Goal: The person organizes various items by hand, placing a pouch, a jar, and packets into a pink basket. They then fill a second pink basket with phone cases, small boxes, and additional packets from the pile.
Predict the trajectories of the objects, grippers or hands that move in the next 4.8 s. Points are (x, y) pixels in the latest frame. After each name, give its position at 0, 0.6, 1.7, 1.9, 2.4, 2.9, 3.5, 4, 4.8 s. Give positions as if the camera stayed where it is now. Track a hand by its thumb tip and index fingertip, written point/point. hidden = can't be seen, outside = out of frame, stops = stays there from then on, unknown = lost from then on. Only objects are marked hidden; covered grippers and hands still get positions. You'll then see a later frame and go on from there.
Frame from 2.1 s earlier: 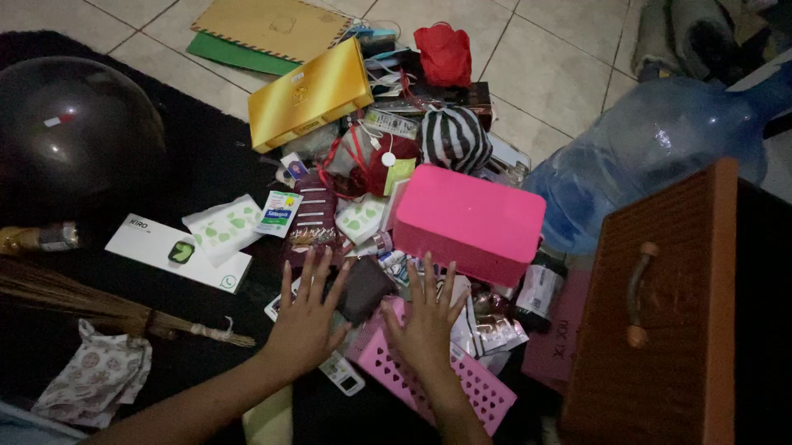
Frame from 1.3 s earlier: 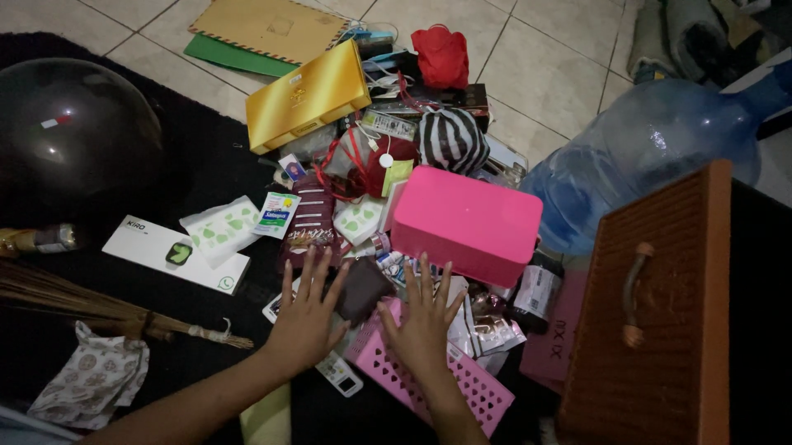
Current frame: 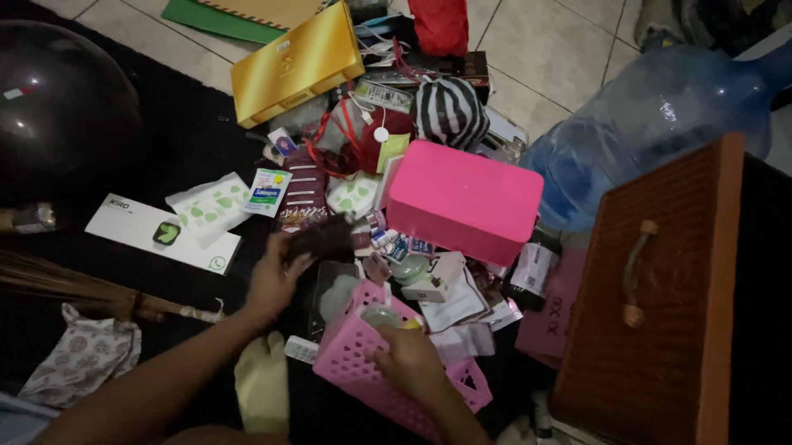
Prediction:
light pink perforated basket: (394, 361) (378, 303) (466, 204) (494, 197) (267, 228) (244, 296) (234, 285) (252, 304) (242, 317)
dark brown wallet: (318, 240) (169, 224) stops
white remote with display: (303, 350) (303, 350) (324, 360) (342, 366) (323, 363) stops
long white smartwatch box: (162, 234) (162, 234) (162, 234) (162, 234) (162, 234) (162, 234) (162, 234) (162, 234) (81, 217)
left hand: (304, 259)/(287, 240) (260, 245)/(265, 235) (318, 369)/(310, 345) (324, 381)/(324, 372) (186, 256)/(192, 238) (222, 289)/(209, 269) (201, 268)/(209, 260) (181, 283)/(225, 288) (168, 271)/(183, 261)
right hand: (367, 353)/(374, 332) (326, 319)/(324, 314) (513, 213)/(494, 205) (512, 212)/(492, 202) (274, 250)/(276, 228) (256, 316)/(254, 299) (280, 301)/(283, 275) (296, 323)/(310, 283) (287, 332)/(290, 311)

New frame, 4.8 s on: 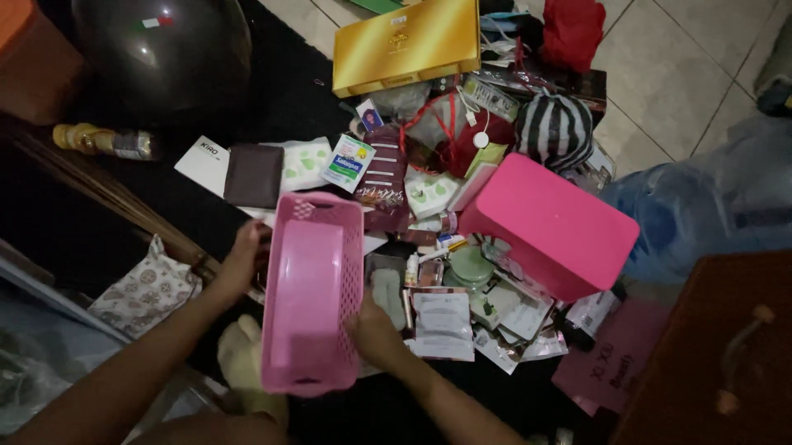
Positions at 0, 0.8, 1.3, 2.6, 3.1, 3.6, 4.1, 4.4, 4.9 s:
light pink perforated basket: (314, 294) (307, 273) (317, 279) (183, 240) (292, 281) (331, 288) (326, 281) (329, 281) (323, 289)
maroon Bedda Lotong pouch: (384, 179) (384, 179) (384, 179) (384, 179) (384, 179) (404, 128) (336, 213) (334, 218) (349, 213)
long white smartwatch box: (215, 171) (180, 169) stops
white remote with exposed batteries: (372, 242) (372, 242) hidden (283, 185) (279, 191) (272, 203) stops
left hand: (252, 227)/(264, 218) (284, 210)/(283, 187) (302, 239)/(290, 201) (99, 194)/(153, 187) (249, 227)/(270, 224) (300, 240)/(300, 222) (299, 235)/(300, 220) (309, 252)/(296, 209) (328, 217)/(326, 195)
right hand: (348, 319)/(354, 298) (343, 303)/(353, 272) (345, 301)/(349, 277) (270, 206)/(306, 166) (383, 214)/(369, 186) (441, 133)/(440, 118) (364, 197)/(358, 185) (357, 207)/(359, 179) (360, 218)/(381, 194)

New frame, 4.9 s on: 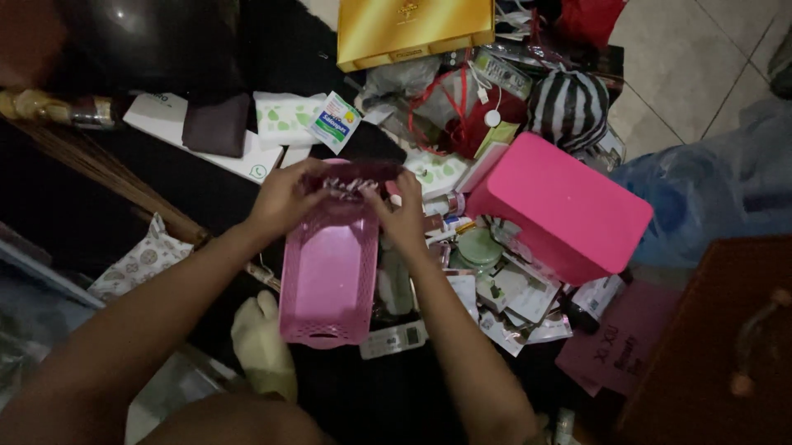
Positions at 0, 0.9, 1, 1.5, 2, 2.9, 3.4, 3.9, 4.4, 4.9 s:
maroon Bedda Lotong pouch: (351, 188) (281, 117) (271, 116) (282, 136) (349, 162) (334, 177) (322, 175) (315, 178) (316, 178) (328, 181)
round green jar: (478, 248) (478, 248) (478, 248) (478, 248) (478, 248) (478, 248) (478, 248) (478, 248) (471, 250) (390, 246)
pale green cloth pad: (394, 283) (394, 283) (394, 283) (394, 283) (394, 283) (394, 283) (383, 296) (463, 366) stops
left hand: (330, 191)/(328, 169) (324, 178)/(318, 164) (321, 178)/(319, 168) (330, 199)/(321, 171) (335, 219)/(335, 189) (322, 202)/(313, 162) (315, 202)/(300, 161) (306, 205)/(269, 157) (294, 238)/(268, 190) (303, 163)/(296, 145)
right hand: (363, 192)/(384, 168) (344, 210)/(358, 187) (353, 198)/(360, 187) (375, 206)/(363, 202) (360, 216)/(375, 175) (348, 192)/(361, 160) (375, 309)/(381, 267) (445, 330)/(453, 311) (479, 274)/(477, 242) (411, 247)/(415, 231)

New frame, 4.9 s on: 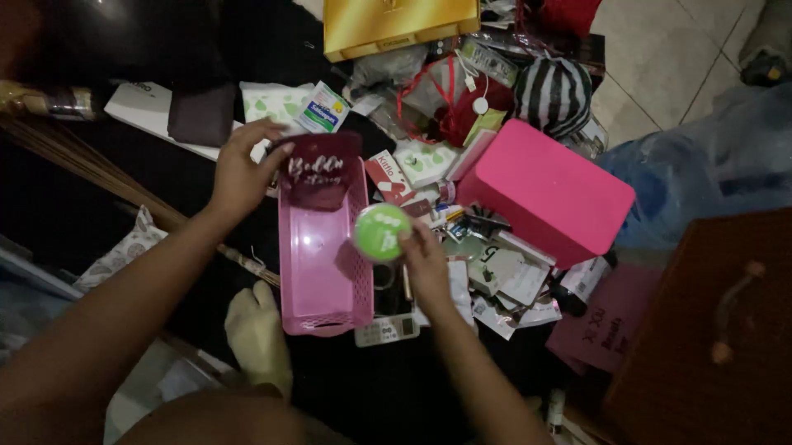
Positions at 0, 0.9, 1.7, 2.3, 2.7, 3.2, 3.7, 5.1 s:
maroon Bedda Lotong pouch: (318, 169) (85, 132) (103, 171) stops
round green jar: (382, 232) (301, 201) (304, 193) (307, 212) (307, 212) (307, 212) hidden hidden
round green jar: hidden hidden hidden hidden (464, 245) (314, 217) (314, 209) (308, 202)
deep hot pink basket: (546, 192) (546, 192) (546, 192) (546, 192) (546, 192) (546, 192) (546, 192) (579, 166)
left hand: (293, 150)/(285, 133) outside (207, 170)/(173, 133) (278, 241)/(268, 194) (280, 240)/(271, 201) (282, 237)/(274, 207) (281, 240)/(276, 207) (274, 240)/(270, 216)
right hand: (403, 233)/(407, 217) (316, 203)/(328, 200) (298, 227)/(299, 185) (457, 253)/(475, 253) (461, 247)/(479, 235) (316, 229)/(317, 203) (307, 226)/(336, 196) (639, 169)/(686, 173)

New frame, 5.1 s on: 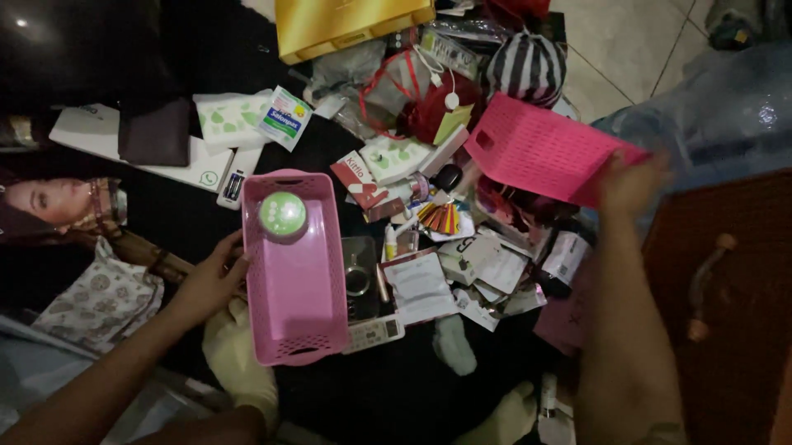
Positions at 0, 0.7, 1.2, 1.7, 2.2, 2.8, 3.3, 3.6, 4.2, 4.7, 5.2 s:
light pink perforated basket: (295, 267) (293, 271) (295, 273) (291, 267) (293, 268) (290, 266) (291, 267) (293, 266) (297, 266) (302, 265) (276, 246)
deep hot pink basket: (553, 153) (558, 129) (651, 46) (590, 102) (557, 133) stops
black ARA sachet: hidden hidden hidden hidden hidden hidden (466, 284) (439, 250) (430, 288) (402, 290) (402, 290)
small white carton with black lettering: (468, 257) (468, 257) (468, 257) (468, 257) (468, 257) (487, 255) (464, 238) (447, 226) stops
left hand: (251, 258)/(246, 232) (256, 267)/(249, 241) (255, 271)/(250, 247) (255, 265)/(248, 243) (257, 264)/(248, 245) (253, 267)/(249, 245) (253, 267)/(248, 246) (253, 267)/(252, 243) (264, 285)/(254, 245) (261, 197)/(272, 161) (183, 246)/(172, 230)
right hand: (613, 151)/(659, 151) (515, 179)/(555, 107) (693, 65)/(718, 35) (564, 152)/(574, 139) (518, 225)/(538, 207) (486, 260)/(526, 269) (388, 249)/(413, 204) (421, 255)/(458, 227) (451, 280)/(453, 265) (394, 273)/(394, 273) (349, 208)/(345, 207)

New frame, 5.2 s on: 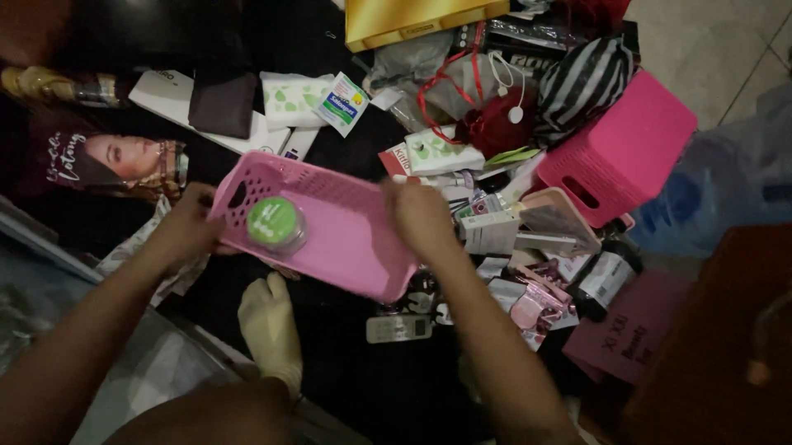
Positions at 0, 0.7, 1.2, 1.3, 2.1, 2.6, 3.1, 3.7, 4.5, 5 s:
light pink perforated basket: (317, 227) (326, 192) (326, 193) (328, 196) stops
black ARA sachet: (421, 294) (421, 294) (421, 294) (421, 294) (356, 152) (336, 127) (348, 139) (350, 145) hidden hidden
black ARA sachet: (440, 288) (440, 288) (440, 288) (440, 288) (440, 288) (440, 288) (440, 288) (440, 273) (334, 127) (347, 140)
left hand: (230, 215)/(222, 198) (314, 310)/(321, 295) (287, 254)/(275, 230) (293, 262)/(278, 242) (289, 244)/(275, 230) (291, 236)/(258, 196) (348, 169)/(353, 149) (373, 218)/(386, 198) (327, 201)/(329, 190) (347, 182)/(342, 156)
right hand: (393, 199)/(389, 197) (339, 142)/(344, 124) (355, 215)/(351, 205) (410, 208)/(404, 201) (374, 136)/(373, 126) (353, 119)/(353, 114) (394, 142)/(401, 126) (449, 272)/(448, 262) (363, 156)/(362, 145) (420, 166)/(425, 153)

